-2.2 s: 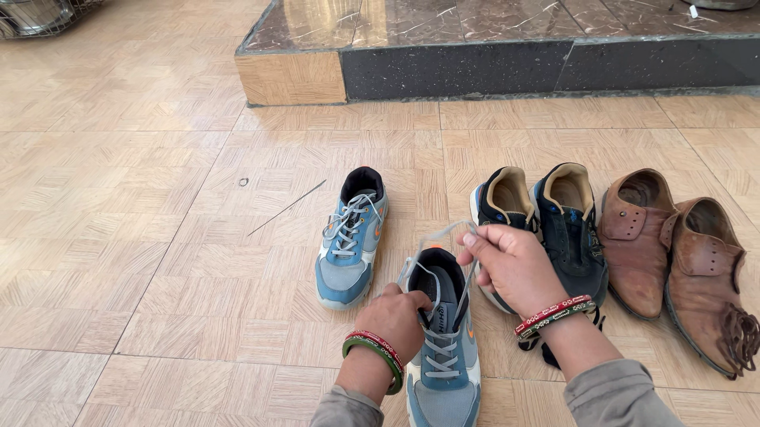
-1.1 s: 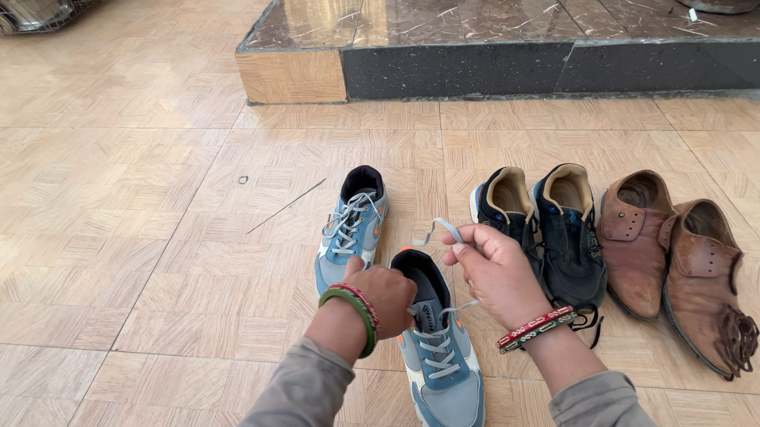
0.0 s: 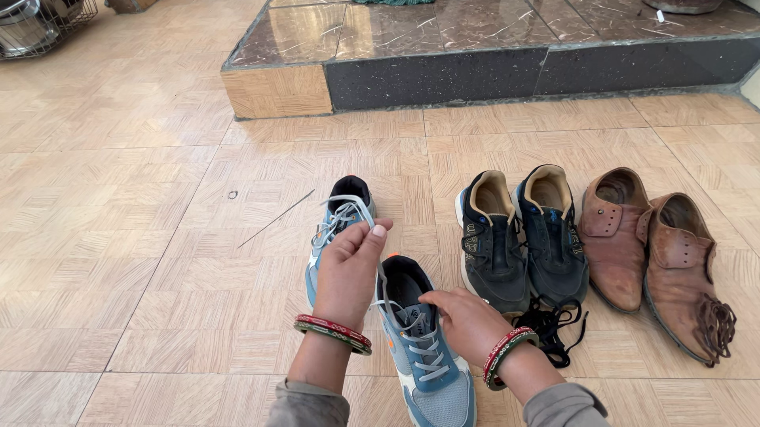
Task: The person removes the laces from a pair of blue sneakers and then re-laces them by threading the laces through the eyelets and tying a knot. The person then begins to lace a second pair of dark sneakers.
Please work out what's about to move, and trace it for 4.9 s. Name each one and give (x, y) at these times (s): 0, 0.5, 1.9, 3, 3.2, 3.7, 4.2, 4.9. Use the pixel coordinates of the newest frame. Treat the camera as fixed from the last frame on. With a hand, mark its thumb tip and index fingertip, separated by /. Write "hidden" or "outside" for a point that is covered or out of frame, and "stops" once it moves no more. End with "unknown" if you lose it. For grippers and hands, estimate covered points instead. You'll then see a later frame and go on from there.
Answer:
grey shoelace: (382, 279) (361, 245) (414, 310) (411, 297) (429, 297) (479, 253) (404, 289) (423, 319)
left hand: (376, 229)/(387, 228) (405, 240)/(405, 234) (419, 292)/(421, 292) (420, 308)/(414, 289) (408, 323)/(420, 322) (413, 336)/(416, 337) (422, 322)/(417, 323) (413, 324)/(414, 320)
right hand: (442, 319)/(420, 298) (409, 307)/(416, 260) (426, 337)/(430, 317) (421, 308)/(421, 297) (450, 272)/(451, 273) (555, 151)/(546, 159) (415, 286)/(416, 288) (426, 328)/(432, 324)

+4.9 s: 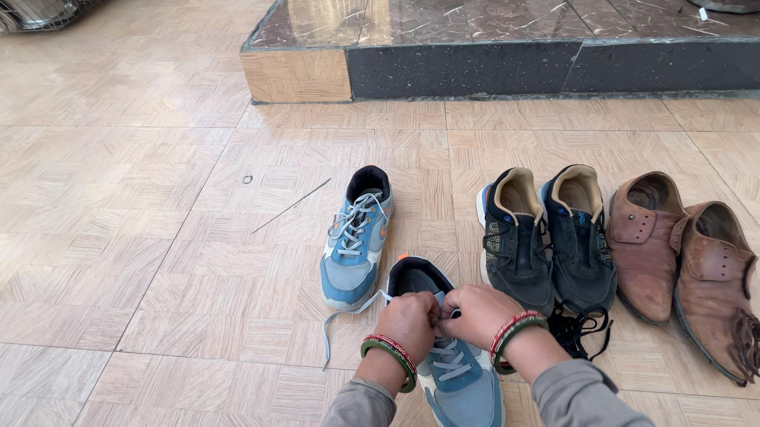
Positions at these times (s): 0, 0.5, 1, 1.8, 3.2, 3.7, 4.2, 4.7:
light blue sneaker: (449, 353) (448, 358) (449, 348) (447, 349) (440, 342) (439, 344) (435, 344) (443, 346)
grey shoelace: (442, 318) (443, 322) (445, 320) (447, 323) (387, 280) (383, 223) (378, 315) (435, 329)
left hand: (431, 322)/(432, 318) (432, 322)/(436, 320) (439, 324)/(441, 305) (435, 328)/(436, 318) (325, 230)/(335, 237) (310, 142)/(319, 141) (318, 251)/(311, 237) (411, 310)/(424, 302)
right hand: (445, 327)/(452, 323) (450, 329)/(450, 317) (450, 326)/(449, 322) (442, 342)/(446, 333) (466, 304)/(473, 281) (425, 313)/(418, 292) (424, 347)/(425, 344) (450, 305)/(440, 293)

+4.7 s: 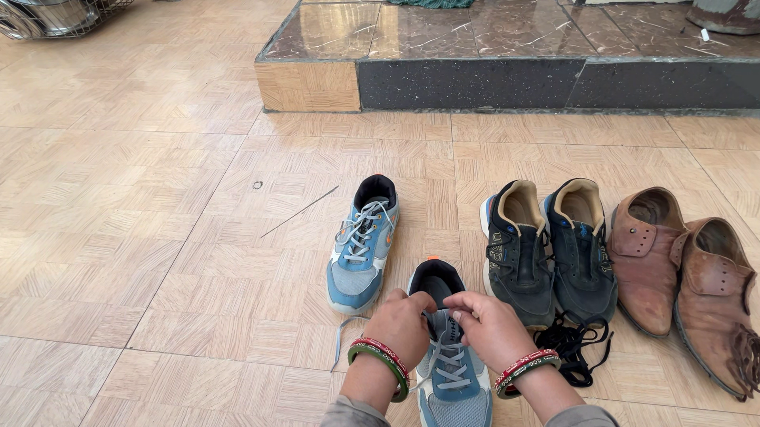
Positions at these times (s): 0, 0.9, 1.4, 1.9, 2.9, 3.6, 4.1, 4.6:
grey shoelace: (442, 336) (434, 316) (465, 278) (422, 310) (440, 322) (448, 284) (446, 315) (441, 319)
left hand: (418, 317)/(431, 309) (411, 319)/(421, 320) (441, 317)/(453, 307) (401, 265)/(404, 279) (418, 322)/(417, 325) (392, 296)/(386, 299) (433, 293)/(433, 281) (421, 327)/(429, 318)
right hand: (457, 313)/(447, 301) (432, 313)/(436, 319) (476, 238)/(463, 243) (454, 266)/(447, 250) (429, 399)/(431, 393) (489, 274)/(492, 279) (442, 297)/(431, 295) (448, 320)/(452, 324)

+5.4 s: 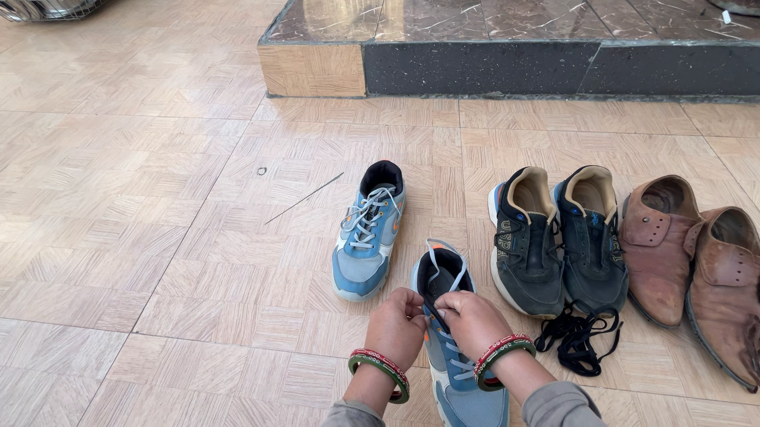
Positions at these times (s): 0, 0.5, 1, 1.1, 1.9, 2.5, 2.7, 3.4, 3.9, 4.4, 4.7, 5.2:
light blue sneaker: (454, 351) (457, 345) (454, 335) (454, 335) (449, 337) stops
grey shoelace: (444, 311) (444, 305) (427, 293) (429, 291) (435, 297) (434, 295) (452, 291) (482, 235) (474, 231) (472, 265) (464, 261) (454, 269)
left hand: (424, 319)/(419, 306) (415, 303)/(406, 306) (353, 258)/(340, 244) (394, 278)/(388, 264) (408, 283)/(411, 286) (405, 278)/(404, 275) (445, 281)/(444, 257) (465, 232)/(464, 240) (463, 233)/(459, 239) (448, 252)/(445, 260) (443, 257)/(441, 265) (441, 267)/(450, 264)
right hand: (442, 311)/(438, 309) (452, 298)/(455, 303) (468, 305)/(464, 301) (469, 312)/(465, 309) (467, 306)/(471, 282) (467, 287)/(487, 286) (456, 266)/(483, 273) (505, 231)/(491, 220) (491, 237)/(484, 224) (468, 293)/(466, 286) (468, 270)/(456, 263) (470, 269)/(464, 270)

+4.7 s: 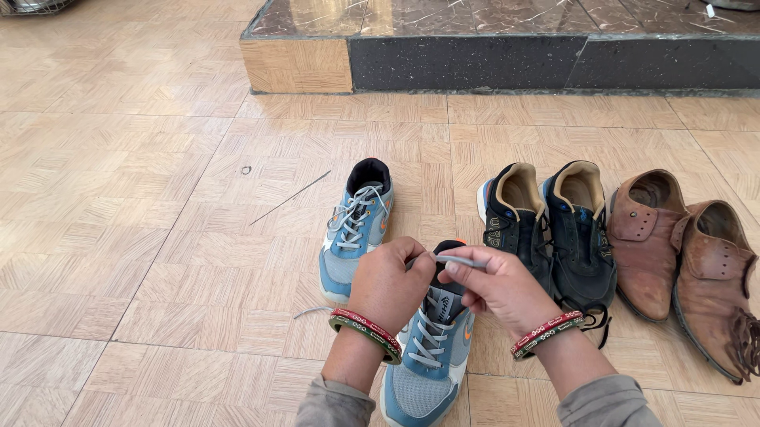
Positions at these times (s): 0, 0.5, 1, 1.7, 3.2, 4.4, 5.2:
grey shoelace: (449, 259) (440, 267) (435, 322) (434, 333) (423, 335) (431, 329) (442, 332)
left hand: (427, 255)/(425, 263) (425, 264)/(435, 261) (426, 284)/(422, 286) (434, 295)/(427, 288) (430, 298)/(427, 299) (443, 302)/(435, 308) (429, 319)/(421, 308)
right hand: (453, 268)/(441, 260) (456, 266)/(449, 267) (465, 295)/(454, 280) (466, 311)/(458, 275) (460, 309)/(462, 291) (452, 312)/(455, 277) (456, 315)/(455, 287)

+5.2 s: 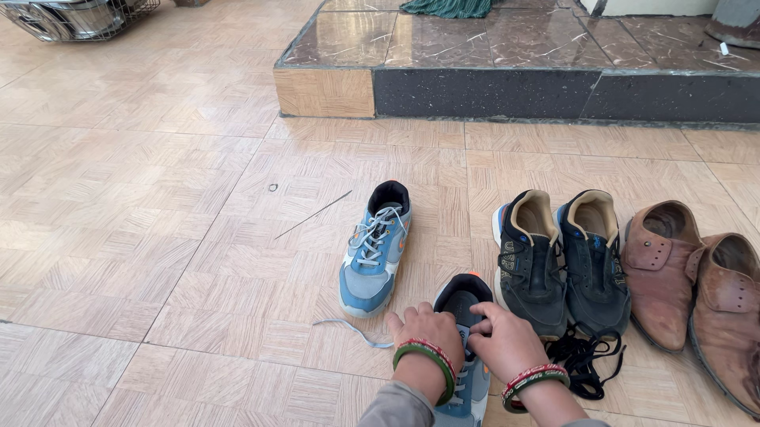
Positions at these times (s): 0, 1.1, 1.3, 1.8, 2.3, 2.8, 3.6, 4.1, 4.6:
grey shoelace: (461, 356) (451, 369) (453, 371) (450, 368) (483, 317) (494, 257) (460, 346) (447, 329) (461, 348)
left hand: (449, 342)/(441, 330) (440, 325)/(440, 321) (445, 333)/(439, 325) (449, 338)/(438, 335) (458, 330)/(449, 305) (494, 250)/(509, 256) (465, 289)/(465, 294) (447, 275)/(456, 263) (458, 312)/(467, 304)
right hand: (475, 339)/(475, 311) (471, 347)/(467, 330) (473, 348)/(467, 326) (466, 354)/(470, 308) (500, 305)/(498, 274) (554, 247)/(536, 222) (489, 349)/(484, 326) (488, 350)/(491, 316) (489, 353)/(482, 328)

